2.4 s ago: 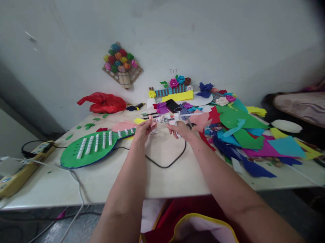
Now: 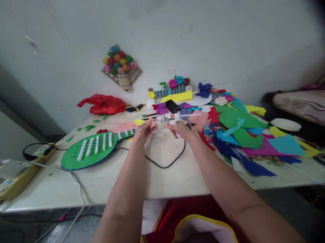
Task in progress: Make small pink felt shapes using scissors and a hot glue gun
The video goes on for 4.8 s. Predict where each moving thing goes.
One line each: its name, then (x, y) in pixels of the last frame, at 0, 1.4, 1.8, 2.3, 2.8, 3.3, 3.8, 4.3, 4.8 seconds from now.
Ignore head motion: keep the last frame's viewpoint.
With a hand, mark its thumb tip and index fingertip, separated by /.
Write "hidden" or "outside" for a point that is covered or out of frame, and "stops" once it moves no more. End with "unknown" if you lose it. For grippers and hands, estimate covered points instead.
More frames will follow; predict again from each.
small folded pink felt piece: (153, 124) (150, 121) (147, 120) (151, 119) (153, 119) (157, 118) (165, 118) stops
white hot glue gun: (174, 120) (169, 124) (175, 121) (169, 127) (168, 126) (171, 124) hidden hidden hidden
left hand: (150, 122)/(151, 122) (149, 121)/(148, 122) (145, 119)/(145, 120) (148, 118)/(149, 118) (151, 119)/(151, 119) (156, 119)/(155, 121) (162, 120)/(161, 122) stops
right hand: (165, 125)/(171, 129) (163, 131)/(170, 133) (169, 126)/(172, 129) (172, 130)/(172, 124) (171, 130)/(172, 123) (162, 121)/(158, 130) (164, 119)/(164, 124) (165, 119)/(166, 125) (166, 119)/(164, 120)

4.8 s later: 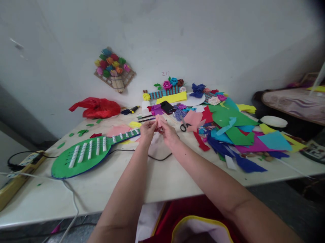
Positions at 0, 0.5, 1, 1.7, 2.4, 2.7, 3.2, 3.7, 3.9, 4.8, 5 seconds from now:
left hand: (159, 121)/(158, 123) (159, 121)/(158, 120) (162, 123)/(159, 120) (161, 125)/(162, 129) (160, 125)/(160, 129) (160, 125)/(159, 129) (160, 125)/(159, 129) (161, 125)/(159, 129) (162, 125)/(160, 126) (163, 128)/(161, 132) (163, 128)/(161, 132)

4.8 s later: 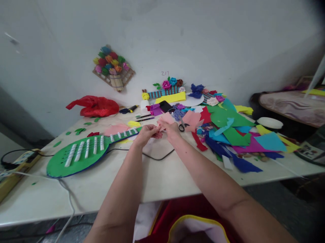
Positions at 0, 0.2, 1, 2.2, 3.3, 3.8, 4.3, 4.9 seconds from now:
small folded pink felt piece: (165, 120) (165, 120) (155, 119) (151, 124) (152, 124) stops
left hand: (161, 127)/(159, 132) (161, 127)/(160, 132) (153, 122)/(153, 123) (149, 120)/(147, 123) (151, 120)/(150, 125) (151, 120)/(150, 124) (151, 120)/(152, 123) (154, 122)/(154, 124)
right hand: (159, 120)/(160, 122) (159, 120)/(160, 122) (162, 116)/(159, 122) (156, 126)/(153, 128) (152, 126)/(152, 127) (152, 126)/(150, 126) (154, 125)/(153, 128) (155, 124)/(154, 127)

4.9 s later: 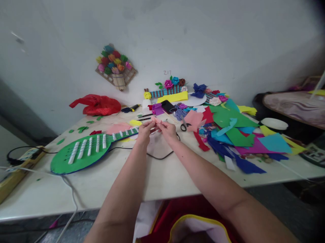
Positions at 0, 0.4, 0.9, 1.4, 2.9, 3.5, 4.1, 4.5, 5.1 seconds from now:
small folded pink felt piece: (155, 122) (155, 122) (157, 120) (158, 120) (152, 123) (149, 122) (148, 122) (147, 123) (152, 124)
black-handled scissors: (184, 125) (184, 125) (184, 125) (184, 125) (184, 122) (182, 120) (171, 127) (171, 129) (169, 129)
left hand: (156, 121)/(156, 123) (155, 121)/(154, 123) (158, 121)/(157, 125) (156, 122)/(154, 125) (152, 122)/(149, 122) (148, 122)/(147, 123) (148, 122)/(148, 122) (146, 122)/(147, 122) (149, 123)/(151, 124)
right hand: (157, 123)/(156, 126) (160, 120)/(158, 125) (160, 120)/(160, 121) (161, 120)/(162, 124) (185, 124)/(186, 123) (181, 121)/(184, 124) (168, 132)/(168, 129) (171, 136)/(170, 133) (167, 136)/(169, 134)

